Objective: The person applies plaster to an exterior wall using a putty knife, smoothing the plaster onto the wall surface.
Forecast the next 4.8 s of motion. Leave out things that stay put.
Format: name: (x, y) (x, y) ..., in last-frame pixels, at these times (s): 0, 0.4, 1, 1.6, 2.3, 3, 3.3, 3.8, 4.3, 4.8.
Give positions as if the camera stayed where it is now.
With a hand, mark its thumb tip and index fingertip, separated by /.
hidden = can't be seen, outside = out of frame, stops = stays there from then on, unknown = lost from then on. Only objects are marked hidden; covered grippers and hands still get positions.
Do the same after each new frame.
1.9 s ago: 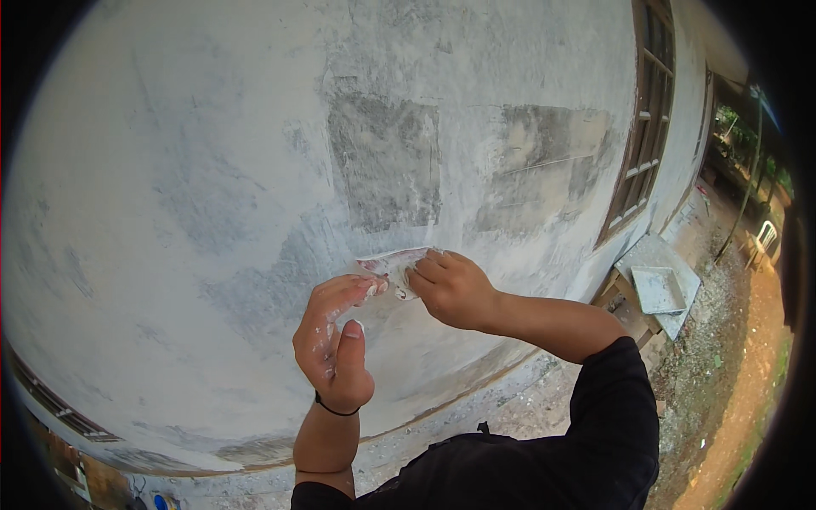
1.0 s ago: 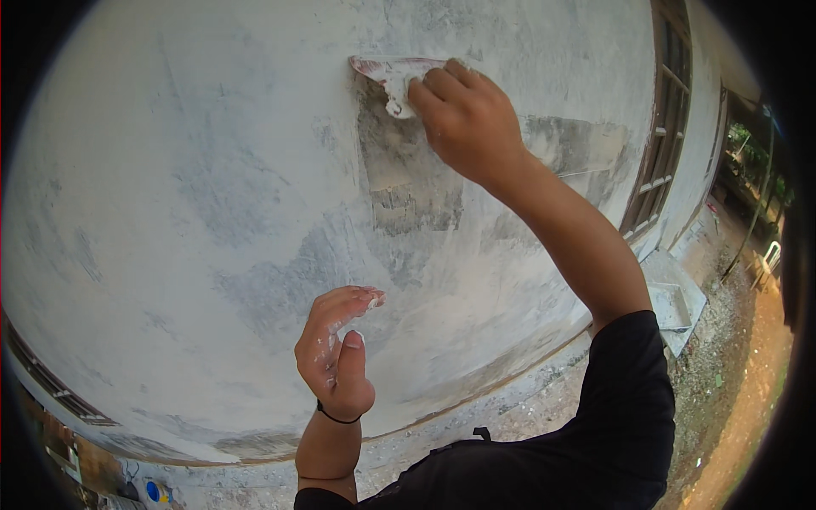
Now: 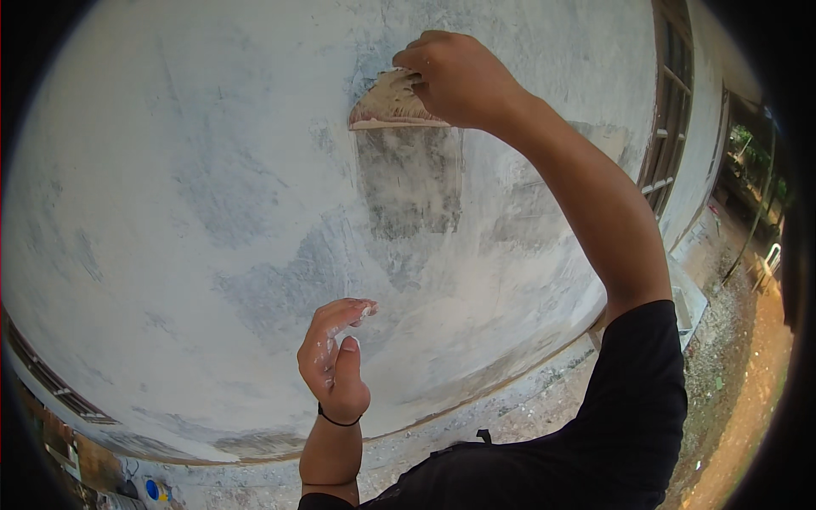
red plaster-covered putty knife: (396, 105) (411, 22) (412, 182) (404, 171) (392, 119) (407, 302) (418, 233) (418, 253) (420, 301) (403, 245)
left hand: (353, 340)/(361, 311) (349, 340)/(359, 311) (361, 341)/(371, 313) (364, 339)/(376, 311) (369, 331)/(379, 308) (364, 342)/(374, 319) (352, 347)/(365, 319) (353, 349)/(365, 327) (342, 357)/(356, 333) (338, 352)/(353, 327)
right hand: (425, 88)/(406, 72) (446, 29)/(442, 21) (418, 225)/(414, 213) (425, 143)/(413, 140) (408, 159)/(412, 159) (436, 302)/(436, 302) (444, 224)/(433, 216) (425, 291)/(420, 274) (431, 333)/(424, 318) (432, 239)/(422, 238)

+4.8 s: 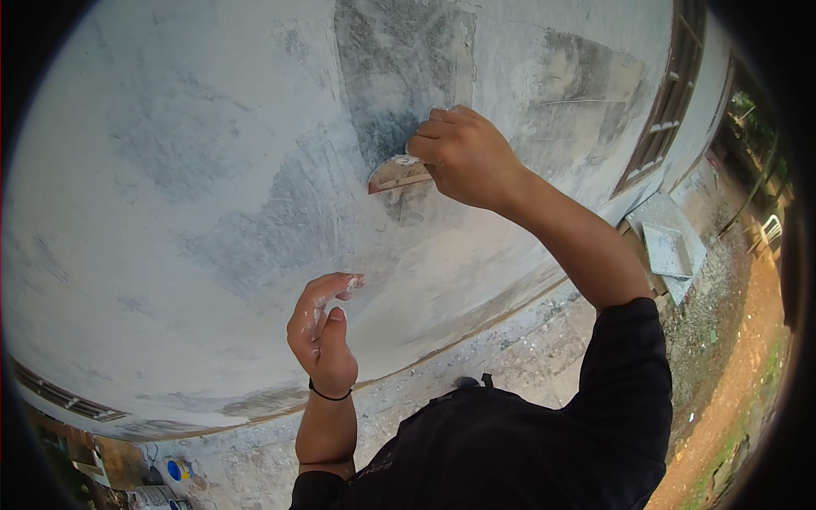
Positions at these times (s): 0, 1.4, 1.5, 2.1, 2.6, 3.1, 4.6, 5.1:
red plaster-covered putty knife: (400, 172) (414, 120) (418, 110) (423, 240) (452, 252) (512, 84) (432, 87) (439, 92)
left hand: (331, 313)/(346, 279) (353, 303)/(365, 273) (348, 304)/(363, 273) (360, 308)/(362, 278) (404, 272)/(395, 254) (371, 281)/(370, 266) unknown
right hand: (435, 163)/(423, 162) (455, 121)/(444, 118) (460, 130)/(449, 123) (448, 263)/(440, 252) (480, 248)/(474, 233) (510, 121)/(519, 86) (455, 146)/(461, 131) (469, 146)/(468, 120)

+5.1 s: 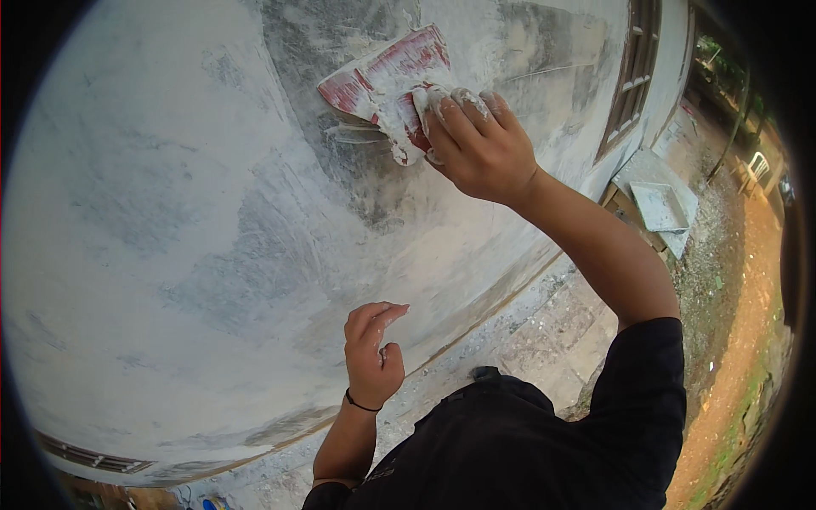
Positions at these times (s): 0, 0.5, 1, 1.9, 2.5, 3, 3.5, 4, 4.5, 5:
red plaster-covered putty knife: (393, 88) (366, 17) (405, 199) outside (411, 215) outside (359, 63) (389, 138) outside (360, 90)
left hand: (386, 346)/(404, 312) (386, 339)/(403, 305) (383, 344)/(399, 312) (402, 342)/(421, 309) (394, 325)/(410, 282) (372, 266)/(383, 183) (284, 175)/(262, 89) (265, 160)/(233, 83) (242, 180)/(196, 104) (277, 220)/(239, 151)
right hand: (436, 139)/(430, 112) (429, 55)/(421, 35) (437, 229)/(440, 219) (421, 33)/(406, 13) (438, 236)/(431, 223) outside (388, 117)/(387, 102) (424, 129)/(415, 121) outside (379, 143)/(383, 131)

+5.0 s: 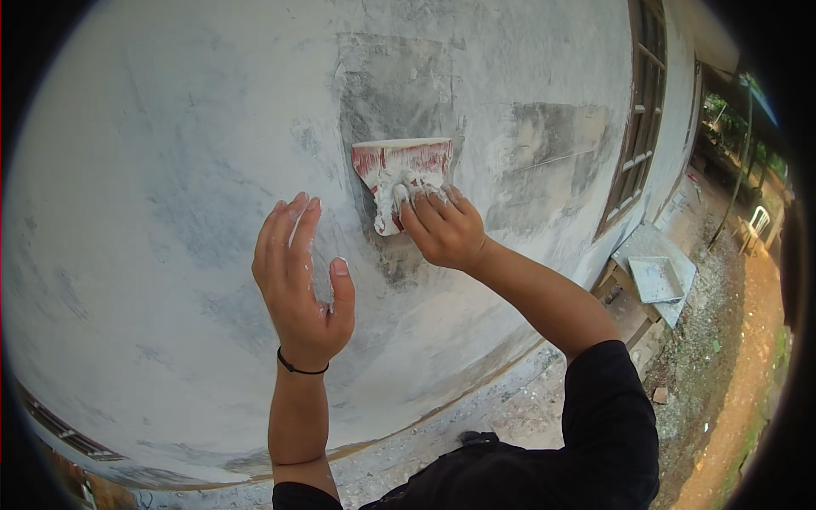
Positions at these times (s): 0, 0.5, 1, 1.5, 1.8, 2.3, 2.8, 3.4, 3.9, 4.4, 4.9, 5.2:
red plaster-covered putty knife: (402, 172) (492, 312) (622, 348) (659, 316) (670, 303) (669, 288) (661, 285) stops
left hand: (335, 264)/(319, 208) (415, 335)/(406, 297) (590, 328)/(590, 313) (618, 280)/(618, 277) (646, 250)/(647, 247) stops
right hand: (410, 217)/(414, 208) (512, 326)/(511, 317) (636, 342)/(628, 341) (668, 319)/(665, 318) (674, 307)/(674, 307) (671, 293)/(671, 293) (663, 291)/(662, 290) stops

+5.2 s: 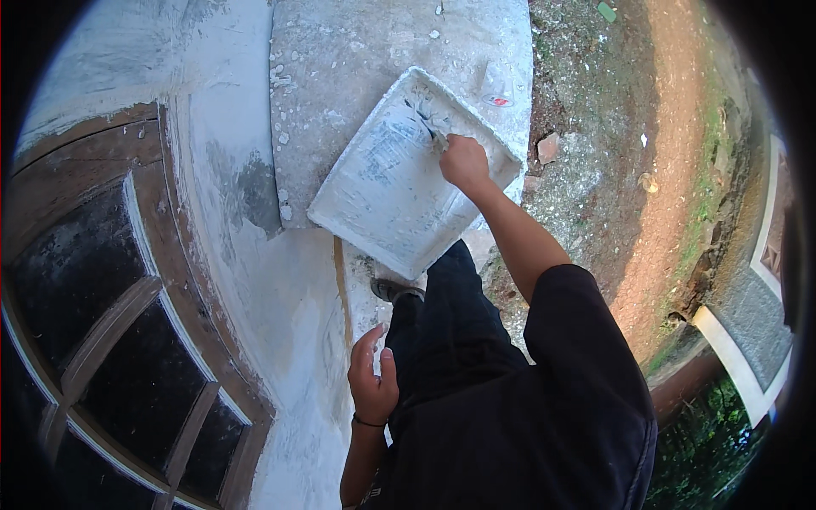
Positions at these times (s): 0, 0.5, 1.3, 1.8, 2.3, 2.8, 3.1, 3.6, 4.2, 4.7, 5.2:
red plaster-covered putty knife: (439, 140) (442, 139) (428, 196) (324, 407) outside outside outside outside outside outside outside
left hand: (382, 351)/(381, 331) (381, 356)/(378, 334) (391, 372)/(386, 353) (361, 464)/(343, 454) outside outside outside outside outside stops
right hand: (452, 153)/(449, 147) (450, 135)/(454, 131) (448, 190)/(425, 182) (331, 402)/(310, 399) outside outside outside outside outside outside outside

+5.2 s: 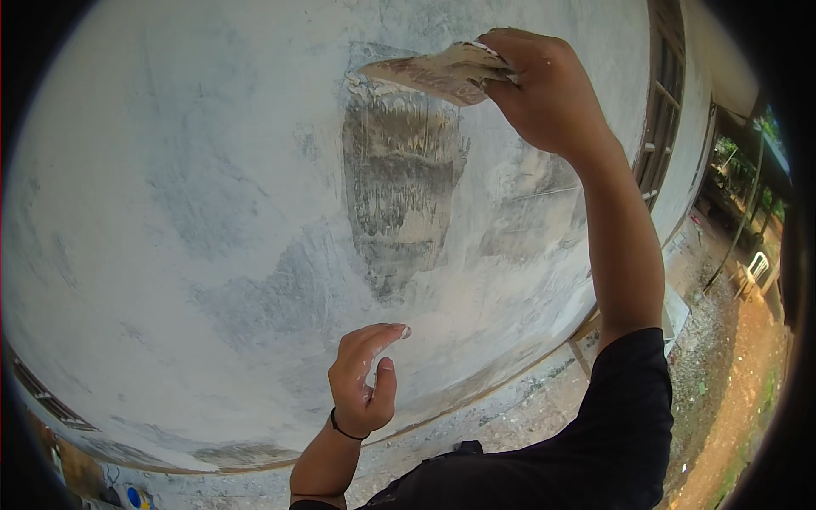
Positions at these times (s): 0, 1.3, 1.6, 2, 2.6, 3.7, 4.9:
red plaster-covered putty knife: (436, 74) (419, 113) (437, 49) (402, 205) (409, 180) (408, 166) (408, 224)
left hand: (384, 359)/(395, 331) (384, 363)/(407, 330) (383, 368)/(409, 335) (391, 381)/(418, 350) (389, 386)/(416, 355) (364, 389)/(384, 352) (370, 399)/(392, 363)
right hand: (482, 82)/(468, 64) (452, 95)/(437, 72) (467, 68)/(462, 52) (415, 255)/(410, 237) (445, 161)/(429, 149) (417, 217)/(407, 193) (419, 263)/(414, 244)

